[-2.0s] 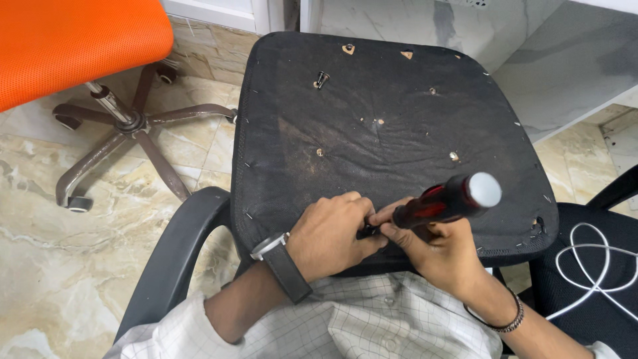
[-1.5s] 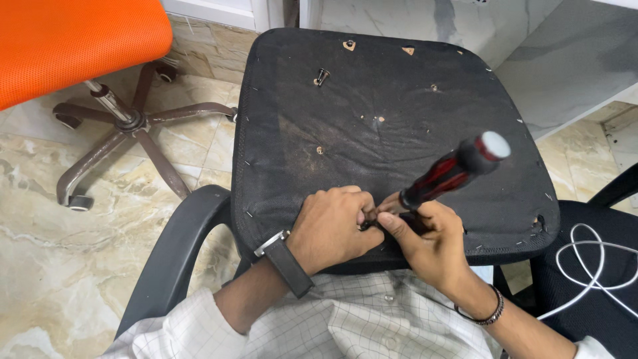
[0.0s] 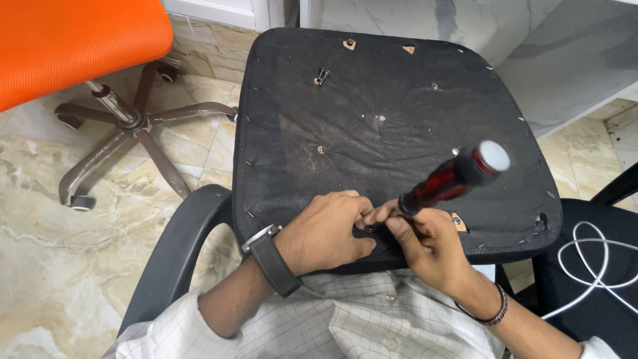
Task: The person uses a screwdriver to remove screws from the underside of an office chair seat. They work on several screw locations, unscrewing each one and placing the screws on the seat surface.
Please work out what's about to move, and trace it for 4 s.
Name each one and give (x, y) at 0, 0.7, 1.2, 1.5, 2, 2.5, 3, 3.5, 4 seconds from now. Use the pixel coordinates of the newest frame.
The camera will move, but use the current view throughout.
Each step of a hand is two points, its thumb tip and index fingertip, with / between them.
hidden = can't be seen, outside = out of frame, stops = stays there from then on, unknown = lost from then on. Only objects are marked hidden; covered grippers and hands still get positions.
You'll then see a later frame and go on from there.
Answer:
red and black screwdriver: (439, 185) (436, 192) (442, 195) (423, 220) (426, 193) (413, 155) (454, 172) (450, 197) (444, 203)
left hand: (367, 249)/(363, 225) (378, 249)/(364, 224) (379, 251)/(363, 230) (376, 250)/(360, 232) (377, 249)/(361, 223) (376, 236)/(366, 219) (381, 234)/(368, 222) (365, 224)/(371, 222) (378, 237)/(366, 226)
right hand: (387, 221)/(376, 221) (383, 222)/(380, 218) (381, 221)/(384, 216) (379, 232)/(378, 225) (380, 224)/(378, 217) (375, 223)/(381, 209) (394, 203)/(390, 209) (390, 216)/(393, 222) (382, 223)/(386, 224)

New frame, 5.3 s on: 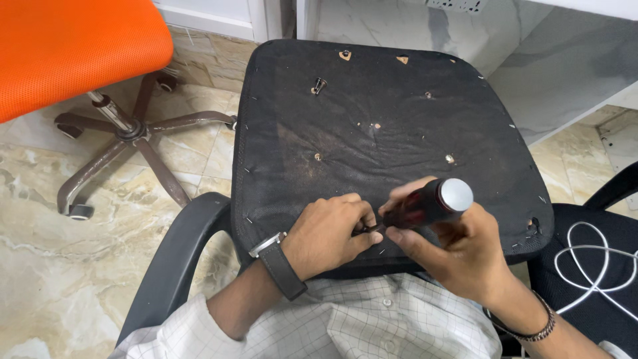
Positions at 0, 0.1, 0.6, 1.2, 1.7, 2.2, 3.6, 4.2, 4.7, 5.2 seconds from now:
red and black screwdriver: (417, 207) (430, 208) (439, 200) (406, 205) (416, 189) (409, 224) (430, 219) (435, 233) (418, 214) (417, 221)
right hand: (398, 236)/(398, 198) (402, 232)/(398, 202) (401, 224)/(416, 185) (387, 237)/(388, 214) (385, 223)/(392, 194) (377, 235)/(376, 227) (382, 233)/(377, 230) (374, 237)/(378, 228) stops

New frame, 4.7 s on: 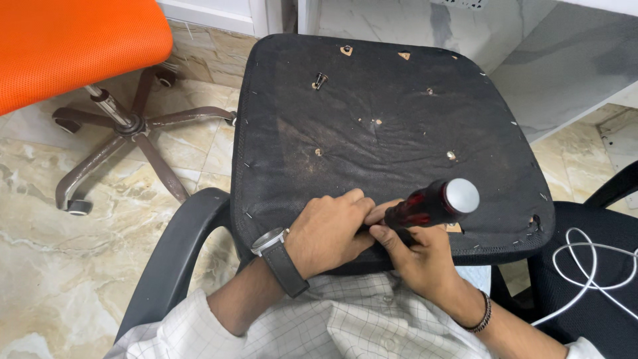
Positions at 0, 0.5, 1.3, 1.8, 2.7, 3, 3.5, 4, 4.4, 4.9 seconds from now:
red and black screwdriver: (419, 209) (418, 217) (419, 201) (417, 220) (427, 207) (416, 216) (419, 219) (426, 187) (428, 210) (412, 186)

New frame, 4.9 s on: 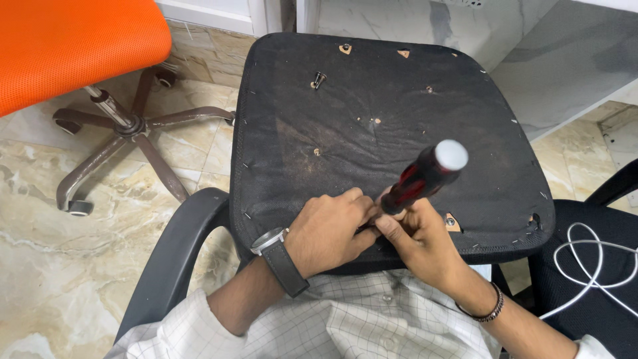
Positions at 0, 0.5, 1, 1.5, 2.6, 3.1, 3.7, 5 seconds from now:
red and black screwdriver: (412, 184) (366, 221) (404, 216) (421, 179) (467, 209) (461, 218) (449, 213) (532, 121)
black screw: hidden hidden hidden hidden (361, 221) (375, 225) (365, 227) (295, 148)
left hand: (375, 236)/(359, 219) (379, 239)/(368, 212) (376, 233)/(361, 220) (373, 235)/(359, 218) (369, 234)/(364, 224) (373, 232)/(363, 221) (358, 240)/(363, 226) (307, 153)/(299, 140)
right hand: (381, 223)/(377, 216) (365, 233)/(369, 221) (370, 229)/(372, 224) (377, 221)/(371, 215) (394, 212)/(404, 215) (386, 220)/(396, 223) (383, 217)/(397, 221) (473, 144)/(475, 144)

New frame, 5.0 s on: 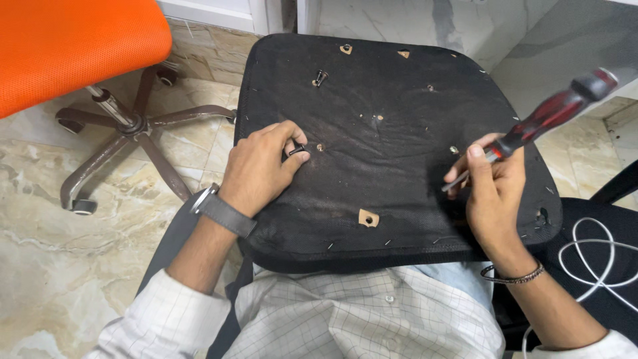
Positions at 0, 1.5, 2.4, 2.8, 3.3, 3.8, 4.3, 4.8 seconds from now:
red and black screwdriver: (536, 122) (530, 120) (517, 189) (509, 142) (566, 127) (517, 137) (506, 132) (508, 129)
black office chair seat: (386, 146) (381, 144) (372, 160) stops
black screw: (296, 151) (332, 82) stops
left hand: (308, 156)/(300, 142) (269, 114)/(236, 98) (268, 88)/(253, 73) (384, 125)/(376, 100) (434, 193)/(436, 180) (435, 189)/(437, 182) (447, 191)/(441, 180) (451, 188)/(440, 178)
right hand: (476, 146)/(479, 145) (522, 143)/(526, 149) (514, 221)/(531, 237) (505, 175)/(505, 190) (492, 152)/(493, 154) (464, 163)/(469, 161) (457, 169)/(462, 169) (455, 169)/(463, 162)

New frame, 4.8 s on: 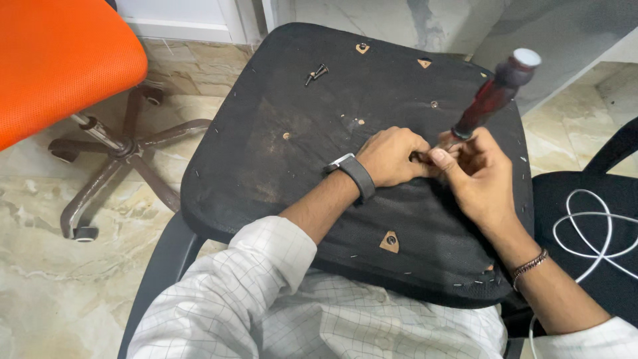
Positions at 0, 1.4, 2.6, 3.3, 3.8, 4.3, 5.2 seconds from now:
red and black screwdriver: (483, 107) (490, 112) (493, 126) (490, 108) (484, 129) (492, 115) (488, 108)
left hand: (437, 172)/(426, 164) (435, 177)/(426, 167) (438, 179)/(422, 170) (438, 176)/(419, 168) (438, 178)/(423, 167) (439, 178)/(417, 170) (437, 177)/(414, 169)
right hand: (438, 152)/(445, 145) (442, 157)/(448, 153) (437, 162)/(441, 155) (444, 156)/(443, 154) (436, 162)/(431, 158) (446, 156)/(447, 149) (445, 156)/(435, 154)

